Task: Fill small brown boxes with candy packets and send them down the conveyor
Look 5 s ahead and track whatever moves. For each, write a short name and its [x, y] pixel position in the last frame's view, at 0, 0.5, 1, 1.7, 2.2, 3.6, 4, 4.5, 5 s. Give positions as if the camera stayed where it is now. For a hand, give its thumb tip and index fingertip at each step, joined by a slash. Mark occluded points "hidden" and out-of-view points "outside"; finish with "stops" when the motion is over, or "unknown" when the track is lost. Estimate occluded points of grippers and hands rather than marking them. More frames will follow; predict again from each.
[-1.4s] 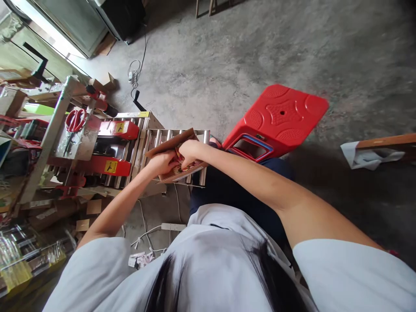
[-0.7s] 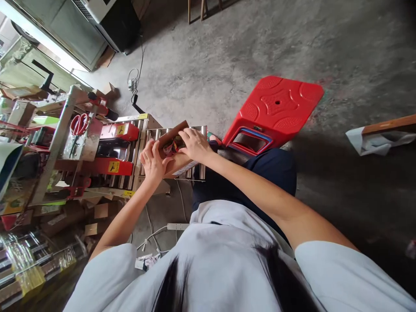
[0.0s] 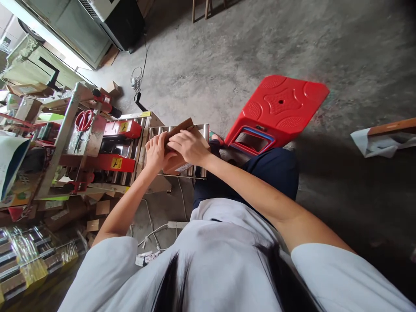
left hand: [173, 151]/[166, 133] [174, 155]/[173, 146] [209, 166]/[198, 142] unknown
right hand: [177, 147]/[171, 145] [183, 147]/[178, 147] [202, 153]/[199, 141] [266, 173]/[256, 166] unknown

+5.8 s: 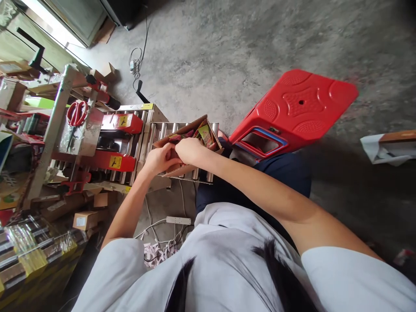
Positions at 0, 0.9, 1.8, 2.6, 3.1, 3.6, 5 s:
left hand: [181, 160]/[174, 153] [178, 151]/[176, 146] [178, 154]/[167, 135] [179, 155]/[169, 134] [179, 155]/[171, 138] [178, 156]/[173, 148] [221, 169]/[217, 140]
right hand: [181, 158]/[178, 155] [191, 151]/[198, 147] [191, 147]/[191, 135] [191, 140]/[191, 133] [185, 146]/[184, 146] [189, 155]/[182, 151] [220, 166]/[210, 149]

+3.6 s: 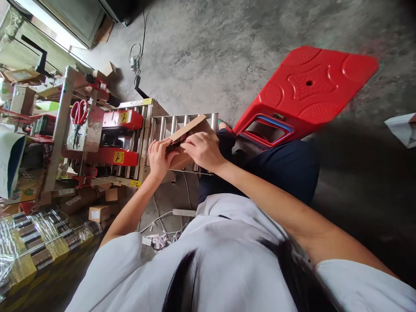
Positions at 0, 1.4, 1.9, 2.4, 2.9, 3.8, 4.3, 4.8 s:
left hand: [176, 150]/[171, 142] [219, 160]/[213, 131] unknown
right hand: [185, 148]/[179, 145] [216, 157]/[205, 141] [255, 158]/[248, 152] unknown

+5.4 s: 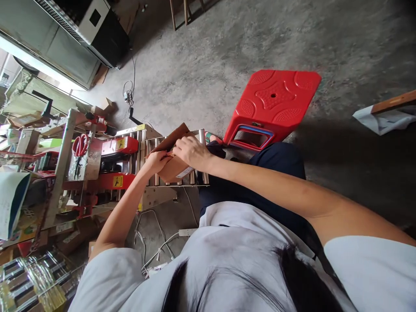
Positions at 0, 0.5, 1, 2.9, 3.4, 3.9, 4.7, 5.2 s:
small brown cardboard box of candy: hidden hidden hidden hidden [356, 174] [168, 162] [173, 162] [173, 163]
left hand: [169, 156]/[168, 160] [174, 160]/[158, 139] [183, 171]/[174, 155] [313, 175]/[303, 160] unknown
right hand: [178, 153]/[176, 151] [180, 161]/[179, 163] [190, 146]/[181, 135] unknown

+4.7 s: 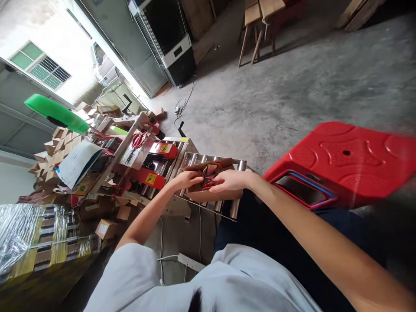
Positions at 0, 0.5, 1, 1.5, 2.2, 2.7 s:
small brown cardboard box of candy: [209, 180] [209, 181] [213, 182] [217, 182] [218, 181] [218, 184]
left hand: [202, 182]/[201, 183] [195, 179]/[192, 167] [202, 182]/[202, 164] [202, 181]/[207, 176] [204, 181]/[205, 171] [206, 182]/[209, 175]
right hand: [212, 188]/[217, 190] [211, 178]/[204, 172] unknown

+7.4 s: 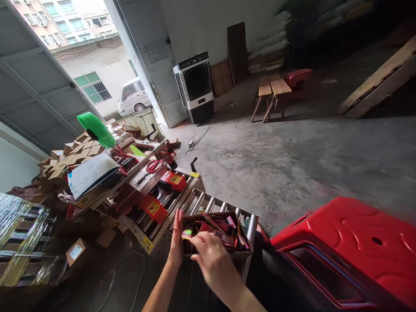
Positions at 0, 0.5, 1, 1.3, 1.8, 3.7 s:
small brown cardboard box of candy: [214, 237] [215, 239] [213, 237] [213, 239] [213, 237] [178, 197]
left hand: [173, 227]/[181, 210] [217, 253]/[220, 222] [219, 249]/[224, 229] [218, 247]/[222, 245] [217, 243]/[218, 229] [215, 222]/[215, 205]
right hand: [203, 245]/[198, 241] [226, 240]/[223, 237] [233, 261]/[225, 242] [228, 250]/[228, 248] [225, 235]/[220, 227] outside

